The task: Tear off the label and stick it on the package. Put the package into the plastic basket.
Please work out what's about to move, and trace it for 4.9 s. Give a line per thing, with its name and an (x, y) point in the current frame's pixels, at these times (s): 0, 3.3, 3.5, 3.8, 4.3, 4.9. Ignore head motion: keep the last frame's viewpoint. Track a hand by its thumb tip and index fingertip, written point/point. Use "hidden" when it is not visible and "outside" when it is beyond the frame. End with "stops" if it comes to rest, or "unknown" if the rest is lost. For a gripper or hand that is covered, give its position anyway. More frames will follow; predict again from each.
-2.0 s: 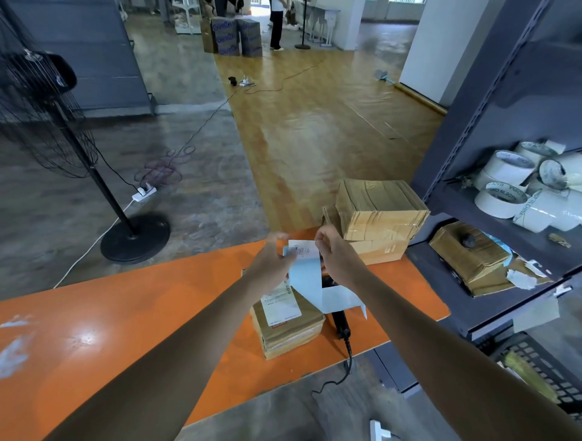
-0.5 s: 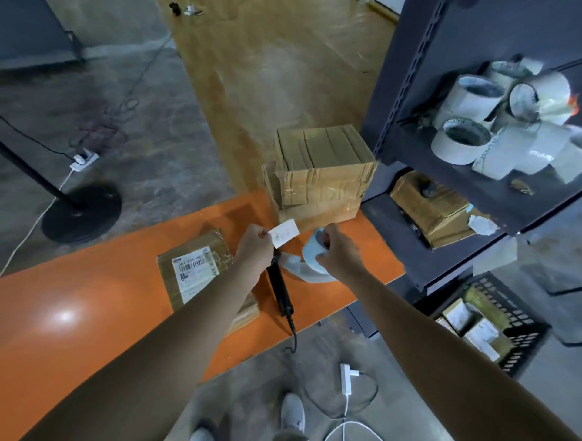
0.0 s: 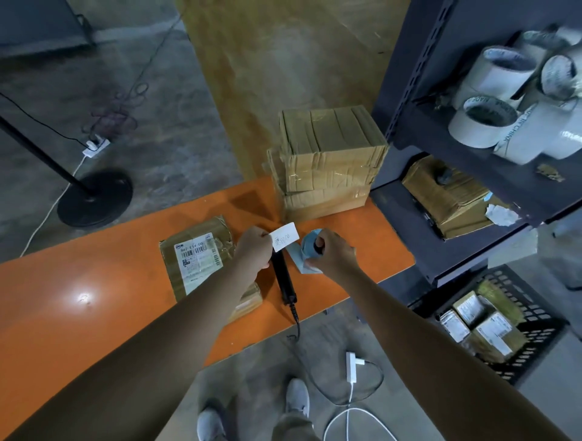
brown cardboard package with pale shipping label: (206, 268) (213, 266) (240, 277) (379, 403) outside outside
small white sticker label: (284, 236) (205, 275) (230, 296) (370, 438) outside outside
right hand: (308, 263)/(320, 249) (229, 266)/(253, 243) (267, 297)/(294, 276) outside outside outside

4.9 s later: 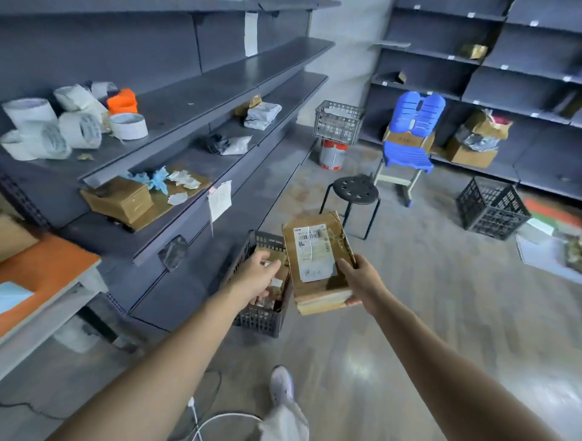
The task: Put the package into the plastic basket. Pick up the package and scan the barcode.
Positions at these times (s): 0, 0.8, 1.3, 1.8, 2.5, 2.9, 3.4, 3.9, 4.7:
brown cardboard package with pale shipping label: (318, 261) (282, 219) (274, 238) (265, 247) (271, 255) (271, 255) hidden hidden hidden
small white sticker label: (317, 271) (285, 217) (280, 235) (273, 244) hidden hidden hidden hidden hidden
left hand: (277, 259)/(272, 253) (264, 216)/(260, 221) (278, 235)/(274, 239) (276, 246)/(265, 247) (263, 220)/(243, 216) (245, 233)/(213, 226) (156, 304)/(81, 316) outside outside
right hand: (339, 261)/(341, 257) (290, 204)/(289, 204) (281, 226)/(279, 227) (276, 240)/(274, 236) (265, 201)/(256, 193) (246, 206)/(227, 193) (158, 263)/(124, 236) outside outside

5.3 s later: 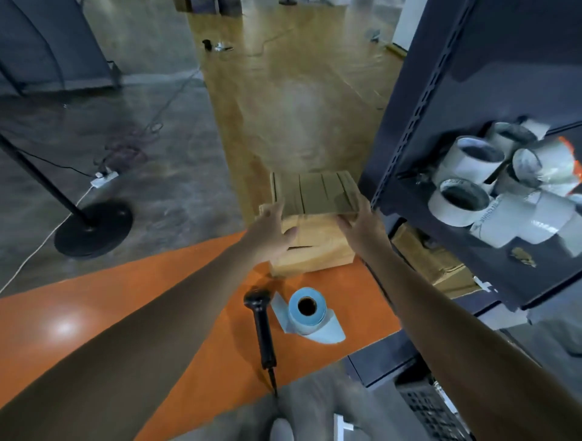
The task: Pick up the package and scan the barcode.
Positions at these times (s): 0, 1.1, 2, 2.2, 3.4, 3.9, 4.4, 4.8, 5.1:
creased cardboard package with taped barcode label: (314, 205) (145, 279) (166, 306) (170, 294) hidden hidden (187, 320) (181, 321) (179, 322)
black handheld barcode scanner: (262, 326) (262, 326) (262, 326) (262, 326) (260, 327) (259, 310) (198, 307) (196, 316) (190, 319)
left hand: (297, 224)/(283, 195) (88, 253)/(88, 262) (110, 302)/(105, 319) (127, 305)/(101, 289) unknown
right hand: (337, 214)/(358, 193) (145, 241)/(183, 219) (190, 282)/(205, 282) (195, 289)/(218, 286) (250, 314)/(266, 307) (244, 316)/(257, 309) (180, 305)/(189, 316) (177, 314)/(184, 327) (174, 318)/(179, 329)

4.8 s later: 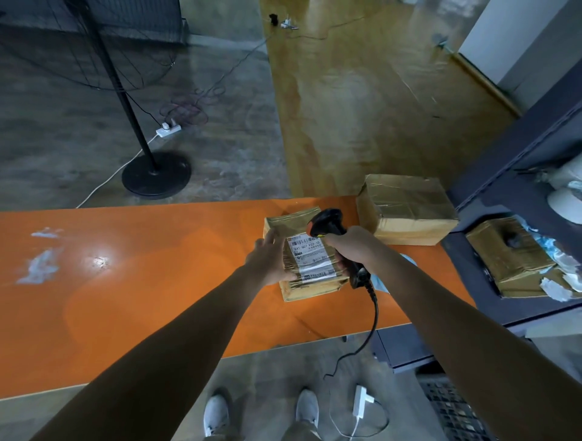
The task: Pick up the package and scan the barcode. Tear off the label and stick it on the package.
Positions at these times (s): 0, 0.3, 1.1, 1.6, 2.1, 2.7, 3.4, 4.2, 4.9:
blue label roll with trailing backing paper: (400, 264) (400, 264) (400, 264) (400, 264) (400, 264) (479, 254) (530, 204) (403, 199) (391, 203)
black handheld barcode scanner: (342, 247) (339, 247) (375, 249) (370, 263) (366, 268) (364, 277) stops
small white sticker label: hidden hidden hidden hidden hidden hidden (377, 209) (336, 209) (339, 208)
left hand: (294, 276)/(281, 235) (294, 277)/(280, 232) (328, 256)/(312, 216) (350, 253)/(340, 211) (350, 257)/(341, 217) (366, 261)/(352, 224) (372, 227)/(363, 208) (331, 228)/(326, 185) (334, 226)/(331, 183)
right hand: (327, 242)/(334, 253) (327, 244)/(332, 253) (362, 248)/(365, 252) (354, 259)/(362, 267) (356, 258)/(363, 261) (388, 269)/(394, 252) (385, 234)/(396, 204) (353, 205)/(351, 197) (354, 202)/(356, 202)

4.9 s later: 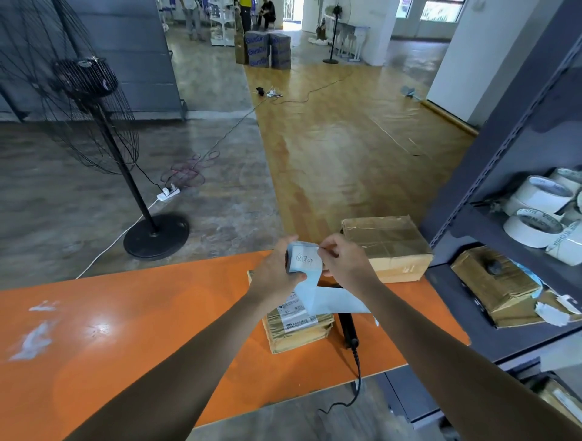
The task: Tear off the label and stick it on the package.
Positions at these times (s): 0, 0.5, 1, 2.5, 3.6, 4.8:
blue label roll with trailing backing paper: (304, 259) (303, 263) (318, 261) (387, 306) (395, 310) (395, 310)
small white sticker label: (306, 257) (306, 255) (314, 253) (363, 289) (292, 310) (271, 275)
left hand: (303, 274)/(296, 235) (300, 265)/(293, 254) (297, 249)/(299, 254) (350, 289)/(349, 289) (277, 316)/(279, 319) (257, 280)/(259, 284)
right hand: (319, 250)/(320, 250) (321, 247)/(320, 253) (321, 266)/(326, 244) (382, 319)/(392, 304) (306, 299)/(315, 309) (282, 266)/(287, 277)

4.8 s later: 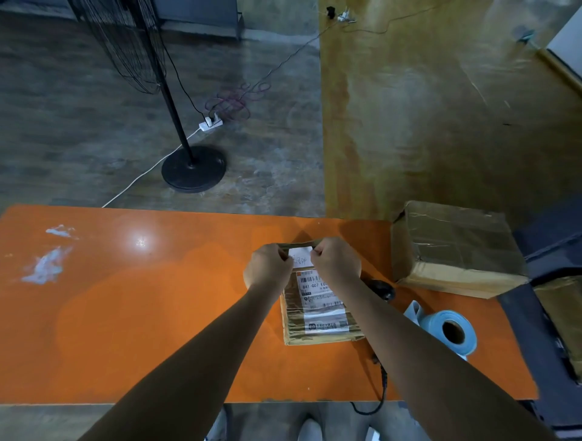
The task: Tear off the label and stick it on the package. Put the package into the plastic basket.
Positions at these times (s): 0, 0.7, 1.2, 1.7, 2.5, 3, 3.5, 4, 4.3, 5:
creased cardboard package with taped barcode label: (318, 296) (318, 296) (320, 283) (433, 365) hidden hidden outside outside outside outside
small white sticker label: (302, 256) (301, 257) (303, 247) (435, 298) hidden hidden outside outside outside outside
left hand: (283, 258)/(284, 264) (284, 255)/(285, 249) unknown
right hand: (317, 247)/(321, 265) (315, 241)/(327, 238) (336, 267)/(343, 264) (458, 358)/(453, 374) unknown

